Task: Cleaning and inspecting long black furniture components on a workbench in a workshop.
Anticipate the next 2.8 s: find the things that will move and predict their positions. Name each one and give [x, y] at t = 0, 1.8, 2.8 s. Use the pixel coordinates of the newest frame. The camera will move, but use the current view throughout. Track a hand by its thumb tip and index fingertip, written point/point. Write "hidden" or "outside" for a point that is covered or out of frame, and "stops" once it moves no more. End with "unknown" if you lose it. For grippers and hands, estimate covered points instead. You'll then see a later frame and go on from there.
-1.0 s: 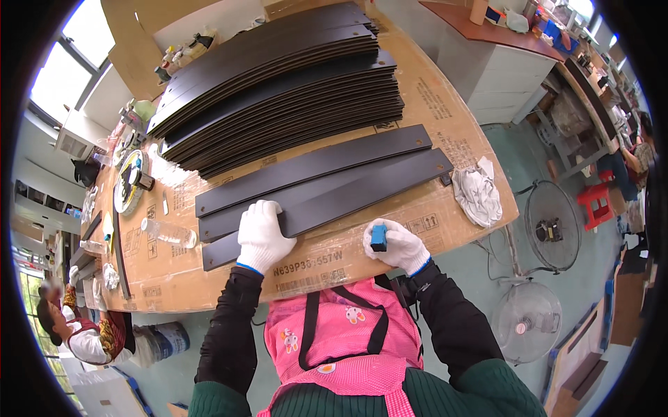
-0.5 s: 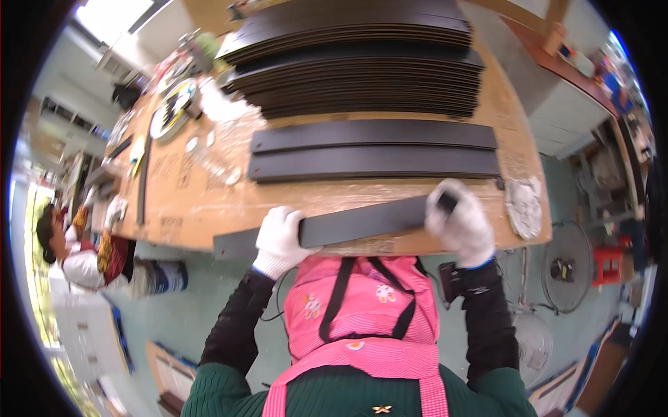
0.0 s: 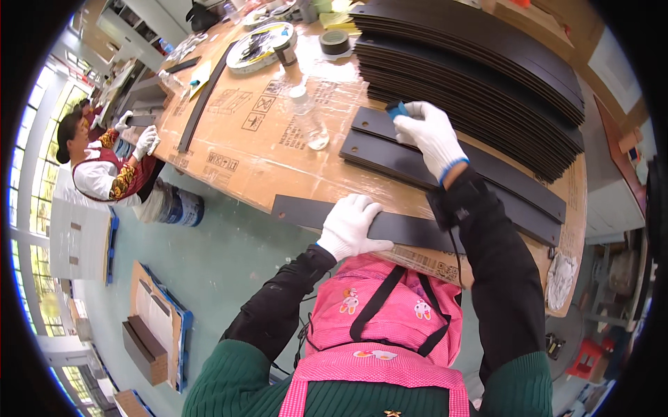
long black slat: [395, 228] [448, 249] [434, 247]
small blue and black edge trimmer: [397, 111] [377, 117] [377, 117]
white cleaning rag: [561, 279] [450, 232] [544, 282]
left hand: [386, 244]/[379, 209] [393, 246]/[397, 215] [389, 248]/[393, 216]
right hand: [398, 116]/[401, 114] [440, 242]/[445, 234] [543, 271]/[543, 276]

